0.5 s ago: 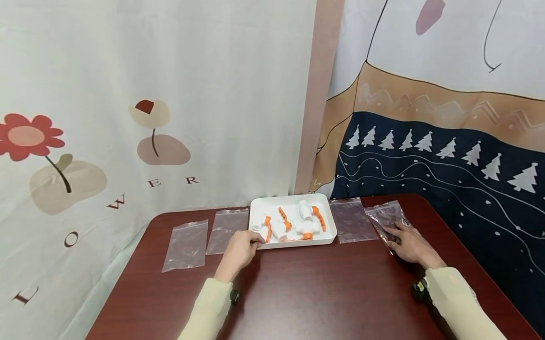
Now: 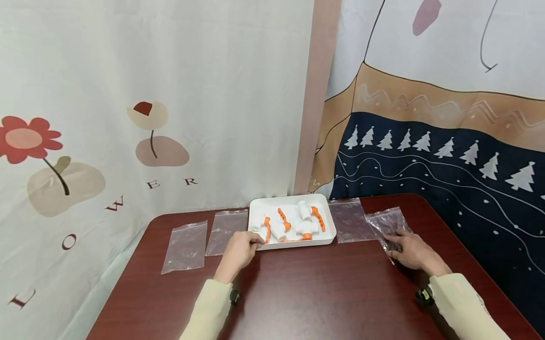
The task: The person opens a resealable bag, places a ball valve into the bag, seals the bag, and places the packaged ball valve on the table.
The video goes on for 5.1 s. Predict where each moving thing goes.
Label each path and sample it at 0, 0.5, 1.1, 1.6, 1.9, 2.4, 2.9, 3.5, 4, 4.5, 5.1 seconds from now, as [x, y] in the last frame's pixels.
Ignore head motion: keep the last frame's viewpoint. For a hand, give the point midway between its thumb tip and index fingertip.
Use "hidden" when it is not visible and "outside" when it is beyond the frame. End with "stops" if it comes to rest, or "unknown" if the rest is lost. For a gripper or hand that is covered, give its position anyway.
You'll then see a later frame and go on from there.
clear resealable plastic bag: [393, 232] [396, 239] [397, 239] [396, 239] [397, 239] [399, 239] [404, 238] [406, 236] [403, 232] [402, 229] [399, 222]
right hand: [381, 245] [385, 241] [396, 216] [396, 220] [394, 227] [394, 225] [401, 219] [404, 210] [400, 206] [398, 202] [392, 195]

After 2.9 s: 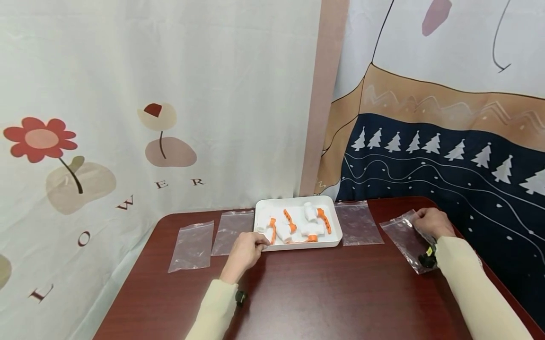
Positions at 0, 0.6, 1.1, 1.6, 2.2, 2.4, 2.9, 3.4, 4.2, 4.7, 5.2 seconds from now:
clear resealable plastic bag: [412, 242] [414, 239] [411, 235] [410, 233] [406, 225] [398, 225] [375, 225] [344, 228] [326, 247] [326, 260] [318, 262]
left hand: [259, 246] [258, 246] [260, 246] [260, 246] [258, 247] [260, 248] [266, 244] [275, 232] [297, 226] [298, 242] [295, 245]
right hand: [410, 223] [412, 213] [408, 209] [406, 205] [399, 198] [395, 197] [370, 200] [340, 204] [315, 220] [309, 229] [306, 234]

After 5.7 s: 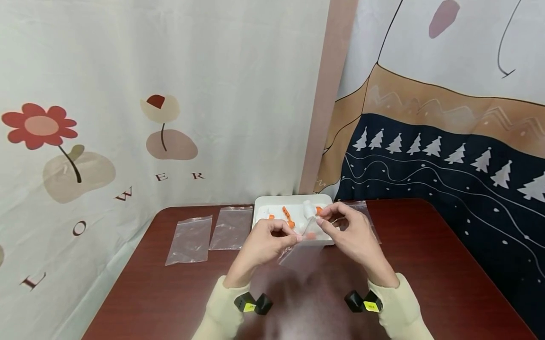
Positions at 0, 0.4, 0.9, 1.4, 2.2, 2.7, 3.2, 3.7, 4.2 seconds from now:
left hand: [292, 242] [293, 241] [295, 241] [298, 235] [297, 240] [297, 237] [297, 236] [290, 239] [273, 246]
right hand: [311, 220] [290, 243] [288, 249] [294, 243] [297, 244] [301, 239] [301, 235] [306, 239] [323, 234]

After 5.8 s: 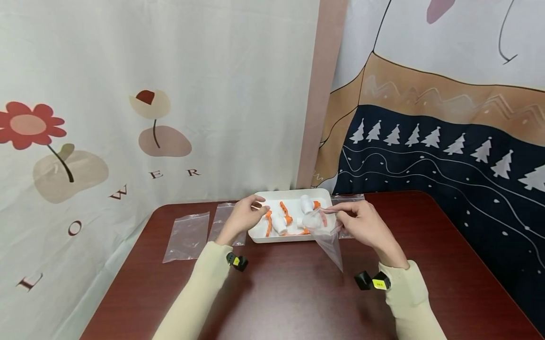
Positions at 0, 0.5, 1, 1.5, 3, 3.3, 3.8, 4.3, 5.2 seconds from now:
clear resealable plastic bag: [327, 237] [326, 238] [324, 240] [324, 240] [322, 241] [322, 241] [322, 242] [320, 243] [316, 247]
white ball valve with orange handle: [263, 222] [266, 224] [267, 221] [266, 220] [269, 218] [268, 214] [270, 206] [265, 200] [268, 191]
left hand: [260, 205] [261, 211] [262, 207] [261, 207] [266, 208] [266, 205] [264, 197] [259, 191] [264, 186]
right hand: [327, 214] [325, 217] [323, 218] [322, 218] [322, 219] [321, 220] [320, 220] [319, 221] [315, 223]

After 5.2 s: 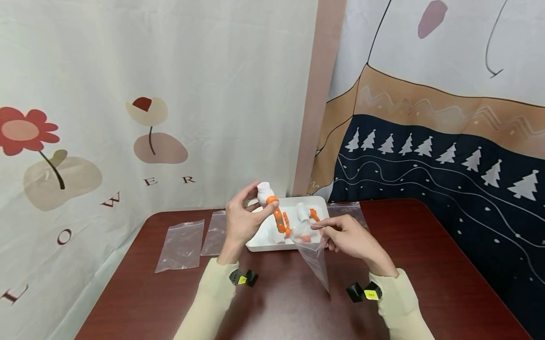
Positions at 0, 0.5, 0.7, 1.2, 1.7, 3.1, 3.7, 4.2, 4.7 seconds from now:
white ball valve with orange handle: [269, 198] [271, 198] [273, 202] [290, 212] [300, 219] [309, 237] [310, 248] [310, 249] [304, 258]
left hand: [261, 193] [261, 195] [263, 199] [280, 209] [292, 219] [305, 238] [299, 242] [299, 239] [295, 238]
right hand: [312, 230] [309, 231] [308, 231] [305, 233] [305, 234] [309, 234] [306, 234] [308, 231] [299, 237]

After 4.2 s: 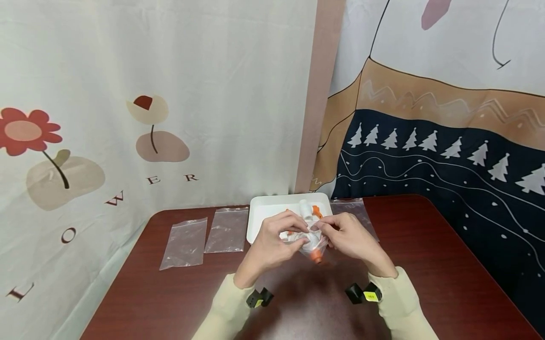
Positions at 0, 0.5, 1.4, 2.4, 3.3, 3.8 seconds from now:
clear resealable plastic bag: [314, 249] [308, 254] [299, 248] [303, 251] [311, 246] [309, 244]
white ball valve with orange handle: [313, 246] [307, 255] [292, 242] [296, 252] [309, 252] [305, 247]
left hand: [301, 237] [297, 235] [279, 224] [277, 227] [279, 242] [281, 228]
right hand: [310, 228] [301, 235] [304, 245] [308, 243] [317, 233] [323, 226]

